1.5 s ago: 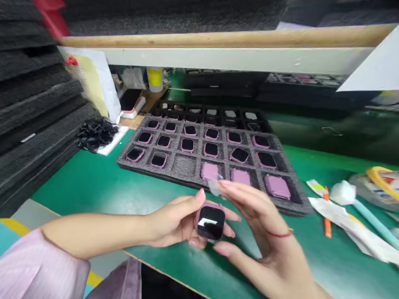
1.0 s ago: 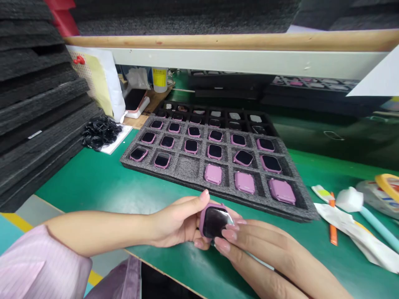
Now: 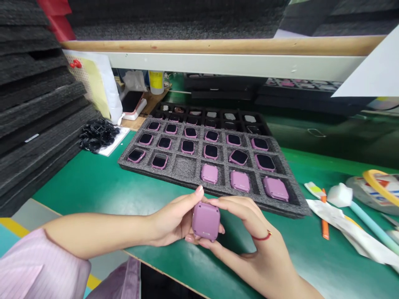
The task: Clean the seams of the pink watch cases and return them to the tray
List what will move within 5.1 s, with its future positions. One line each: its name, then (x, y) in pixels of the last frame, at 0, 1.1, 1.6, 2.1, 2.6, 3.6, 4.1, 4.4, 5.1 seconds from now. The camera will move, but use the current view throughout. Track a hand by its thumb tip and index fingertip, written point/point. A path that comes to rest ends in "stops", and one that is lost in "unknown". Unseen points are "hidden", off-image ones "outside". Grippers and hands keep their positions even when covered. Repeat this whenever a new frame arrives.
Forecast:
pink watch case: (206, 221) (202, 219) (209, 220) (230, 190) (181, 169) (185, 168) stops
stack of pink watch cases: hidden hidden hidden hidden hidden hidden (160, 162) (201, 209) (212, 221)
left hand: (210, 187)/(211, 209) (207, 180)/(211, 211) (206, 177)/(213, 208) (222, 203)/(211, 218) (225, 288)/(215, 276) (151, 149)/(149, 148) (171, 174)/(163, 168) (229, 219)/(208, 206) (209, 185)/(230, 219)
right hand: (202, 231)/(209, 204) (202, 223)/(203, 198) (204, 221)/(210, 195) (216, 192)/(227, 170) (188, 176)/(179, 165) (231, 154)/(233, 146) (229, 154)/(232, 147) (231, 158)/(239, 145) (196, 223)/(204, 183)

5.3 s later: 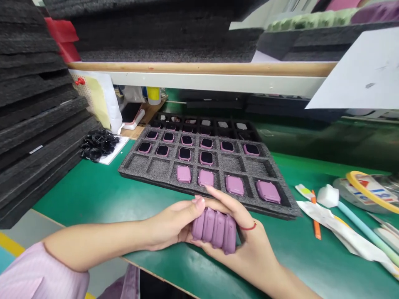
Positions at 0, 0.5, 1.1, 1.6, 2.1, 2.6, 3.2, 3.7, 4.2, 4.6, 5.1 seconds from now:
stack of pink watch cases: (214, 229) (213, 228) (213, 229) (213, 227) (214, 224) (206, 228) (207, 237) (209, 244) (215, 235) (216, 231) (214, 230)
left hand: (207, 197)/(221, 220) (225, 242)/(226, 226) (230, 271)/(235, 228) (229, 288)/(225, 225) (230, 282)/(229, 229) (233, 272)/(227, 232) (223, 260)/(226, 223) (222, 262)/(234, 234) (224, 287)/(213, 184) (228, 272)/(229, 223) (215, 225)/(215, 213)
right hand: (195, 234)/(207, 187) (197, 232)/(205, 190) (195, 242)/(212, 182) (194, 239)/(213, 180) (193, 235)/(213, 177) (193, 238)/(208, 190) (230, 224)/(194, 190) (239, 250)/(196, 190) (195, 241)/(220, 182) (202, 246)/(223, 185) (196, 234)/(215, 183)

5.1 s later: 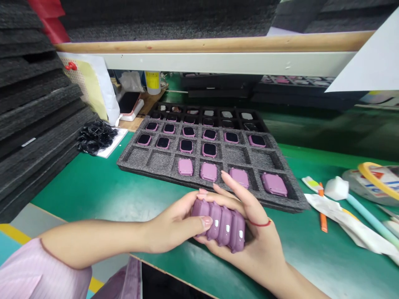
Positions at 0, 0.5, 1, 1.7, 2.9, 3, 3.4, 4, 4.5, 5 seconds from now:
stack of pink watch cases: (219, 225) (211, 223) (208, 218) (202, 211) (205, 214) stops
orange plastic pry stick: (322, 208) (322, 208) (322, 208) (322, 208) hidden hidden (276, 214) (262, 228) (266, 230) (262, 225)
left hand: (221, 220)/(219, 207) (225, 232)/(218, 209) (232, 248)/(215, 205) (223, 241)/(206, 192) (224, 242)/(213, 206) (225, 245)/(212, 207) (229, 247)/(213, 208) (227, 245)/(213, 210) stops
right hand: (199, 228)/(221, 176) (200, 225)/(204, 191) (196, 224)/(209, 181) (225, 232)/(232, 183) unknown

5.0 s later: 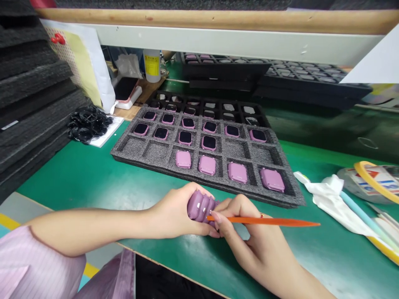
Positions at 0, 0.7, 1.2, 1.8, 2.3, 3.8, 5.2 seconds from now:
orange plastic pry stick: (263, 221) (273, 222) (264, 225) (260, 224) (260, 227) (256, 221) (254, 227)
right hand: (215, 216)/(219, 229) (216, 211)/(217, 218) (206, 215)/(208, 222) (205, 215)/(208, 222) (205, 215)/(209, 223) (203, 210)/(207, 224) (206, 216)/(208, 224)

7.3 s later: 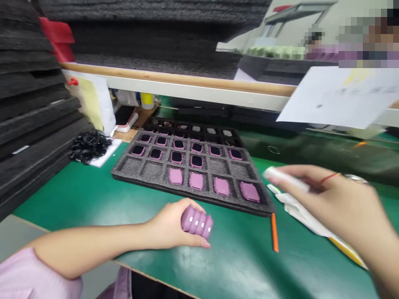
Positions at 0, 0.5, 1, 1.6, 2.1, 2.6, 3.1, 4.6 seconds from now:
stack of pink watch cases: (197, 223) (190, 221) (194, 224) (190, 222) (197, 223) (196, 222) (189, 216) (194, 219)
small white wipe: (284, 179) (192, 222) (195, 214) (190, 223) (216, 221) (206, 220) (203, 223) (301, 199)
left hand: (210, 251)/(201, 215) (206, 245)/(202, 216) (209, 247)/(203, 216) (208, 246)/(204, 216) (213, 248)/(204, 215) (214, 249)/(203, 215) (206, 235)/(198, 211) (208, 239)/(202, 212)
right hand: (274, 181)/(279, 177) (196, 223)/(188, 222) (199, 220)/(190, 221) (198, 221)/(188, 224) (214, 222)/(209, 219) (211, 224)/(203, 225) (203, 221)/(199, 219) (304, 196)/(302, 195)

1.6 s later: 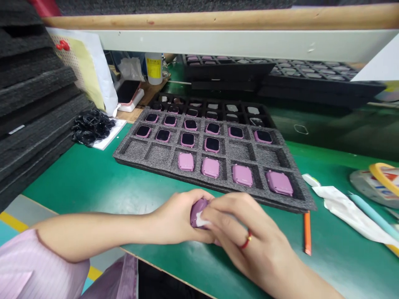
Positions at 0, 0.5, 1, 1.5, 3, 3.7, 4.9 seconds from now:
stack of pink watch cases: (201, 214) (209, 215) (207, 214) (199, 207) (206, 211) (198, 208) (207, 216)
small white wipe: (202, 220) (238, 220) (222, 217) (218, 217) (353, 194) (195, 225) (216, 210)
left hand: (222, 244)/(217, 208) (228, 247)/(217, 207) (229, 249)/(216, 206) (220, 229)/(210, 201) (222, 235)/(215, 203) (219, 242)/(209, 210) (225, 245)/(214, 206)
right hand: (212, 217)/(199, 220) (232, 219)/(227, 216) (228, 221)/(217, 221) (217, 215)/(212, 211) (360, 191)/(355, 189) (205, 219)/(201, 224) (214, 205)/(210, 206)

